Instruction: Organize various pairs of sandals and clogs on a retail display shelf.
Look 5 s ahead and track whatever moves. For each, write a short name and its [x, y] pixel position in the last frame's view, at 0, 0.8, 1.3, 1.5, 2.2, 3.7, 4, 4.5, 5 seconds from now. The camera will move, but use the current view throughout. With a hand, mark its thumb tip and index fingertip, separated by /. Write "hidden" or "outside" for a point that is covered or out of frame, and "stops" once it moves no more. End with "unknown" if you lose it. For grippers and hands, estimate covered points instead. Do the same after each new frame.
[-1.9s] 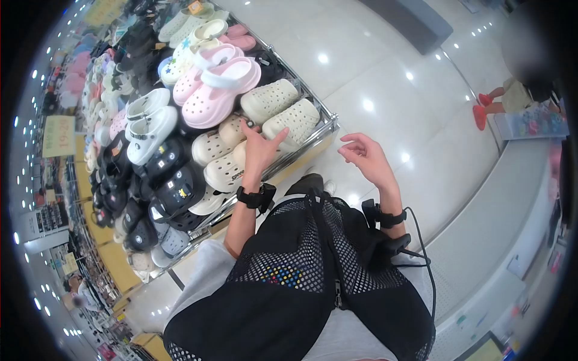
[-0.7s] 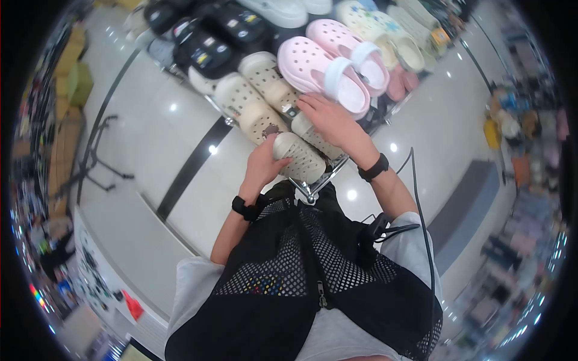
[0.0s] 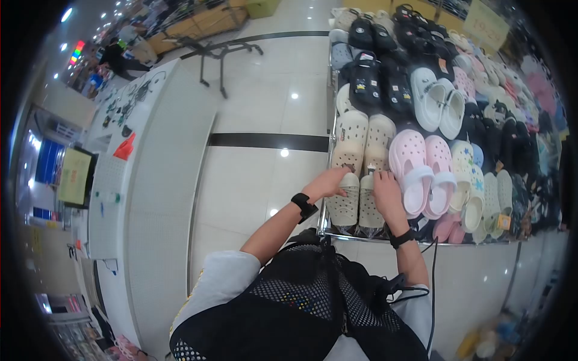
left hand: [344, 193]/[350, 171] [350, 193]/[351, 173] [350, 191]/[351, 172] [353, 190]/[350, 170] [307, 189]/[316, 181] [198, 245]/[196, 252] [317, 182]/[325, 166] [346, 195]/[348, 172] [348, 193]/[347, 172]
right hand: [379, 187]/[376, 176] [376, 189]/[377, 175] [376, 188]/[375, 171] [377, 184]/[377, 169] [394, 214]/[393, 200] [386, 324]/[381, 321] [379, 200]/[385, 174] [376, 195]/[376, 173] [379, 187]/[377, 175]

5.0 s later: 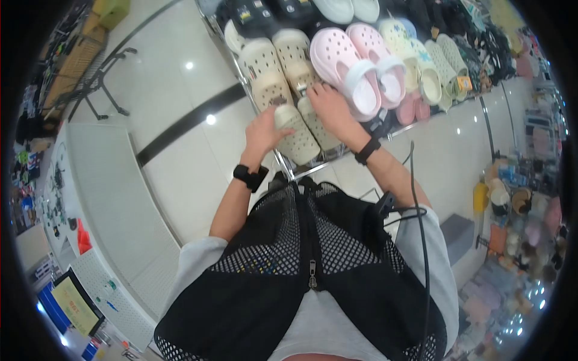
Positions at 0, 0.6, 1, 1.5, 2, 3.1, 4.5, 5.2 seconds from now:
pale beige perforated clog: [318, 125] [313, 130] [329, 130] stops
pink clog with white strap: [346, 72] [346, 72] [346, 72] [346, 72] [355, 82] [337, 84] [346, 77] [346, 77]
pink clog with white strap: [377, 65] [377, 65] [377, 65] [377, 65] [383, 73] [368, 73] [373, 72] [373, 72]
left hand: [293, 134]/[279, 113] [293, 135]/[283, 116] [293, 138]/[269, 117] [361, 111]/[347, 92] [359, 78]/[335, 39] [338, 47]/[321, 47] [404, 84]/[404, 70] [436, 120]/[438, 102]
right hand: [321, 110]/[313, 99] [323, 118]/[314, 99] [384, 165]/[382, 157] [413, 164]/[412, 159] [413, 90]/[416, 74] [365, 47]/[360, 30] [439, 126]/[437, 119] [461, 153]/[460, 149]

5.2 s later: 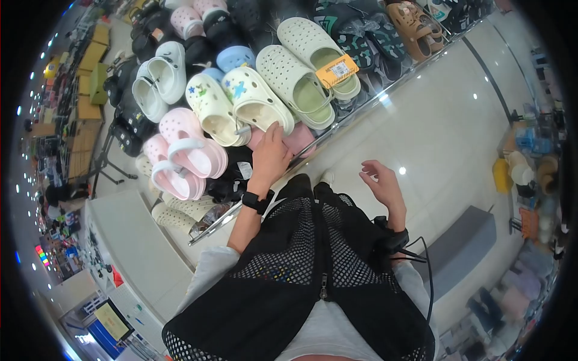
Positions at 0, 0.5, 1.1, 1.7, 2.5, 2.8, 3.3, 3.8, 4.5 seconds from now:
cream clog with green insole: [294, 86] [294, 86] [295, 80] [299, 86] [295, 84] [290, 65] [293, 73] stops
left hand: [289, 149]/[281, 123] [279, 106]/[274, 101] [282, 40]/[265, 29] [300, 49]/[285, 30] [281, 72]/[263, 51] [285, 58]/[267, 38] [285, 62]/[265, 51] [282, 66]/[261, 53] [287, 71]/[274, 55]
right hand: [362, 172]/[365, 163] [366, 109]/[365, 97] [294, 31]/[295, 16] [303, 38]/[295, 23] [300, 35]/[287, 20] [296, 32]/[275, 10] [280, 57]/[268, 44] [284, 60]/[268, 46] [402, 29]/[401, 23]

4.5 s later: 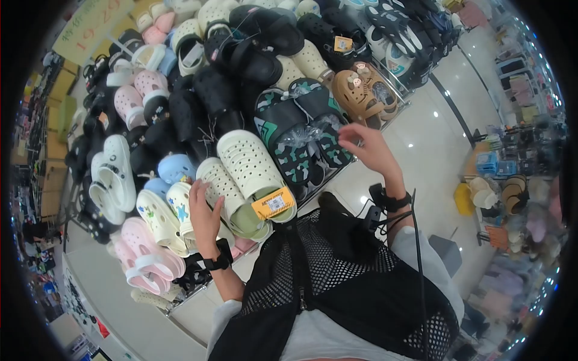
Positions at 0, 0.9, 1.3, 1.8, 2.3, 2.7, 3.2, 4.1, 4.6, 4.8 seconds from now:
brown clog with plastic stuffing: [377, 88] [377, 88] [377, 88] [377, 88] [377, 88] [368, 95] [370, 90] stops
left hand: [221, 197]/[207, 182] [378, 140]/[378, 125] [382, 123]/[382, 103] [376, 105]/[369, 91] [370, 100]/[362, 91] [371, 101]/[363, 91] [371, 96]/[360, 87] [356, 77]/[340, 74] [355, 86]/[352, 72] [360, 85]/[349, 75]
right hand: [342, 141]/[342, 131] [428, 166]/[427, 159] [432, 152]/[430, 146] [424, 105]/[422, 101] [383, 69]/[379, 63] [360, 74]/[363, 67] [369, 72]/[364, 61] [366, 70]/[359, 61] stops

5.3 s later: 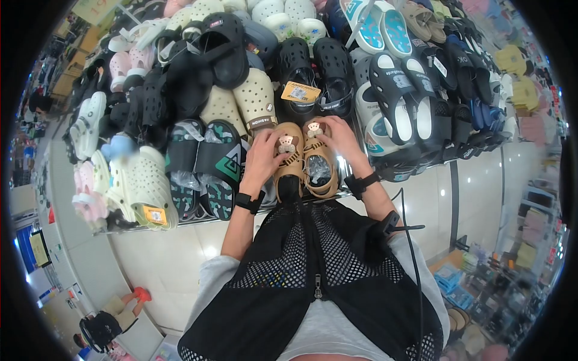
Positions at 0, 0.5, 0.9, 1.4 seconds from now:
left hand: [286, 153]/[282, 132] [272, 161]/[267, 142] [291, 164]/[290, 145] [391, 175]/[389, 147]
right hand: [319, 134]/[318, 119] [331, 138]/[337, 122] [374, 171]/[375, 162] [422, 209]/[422, 204]

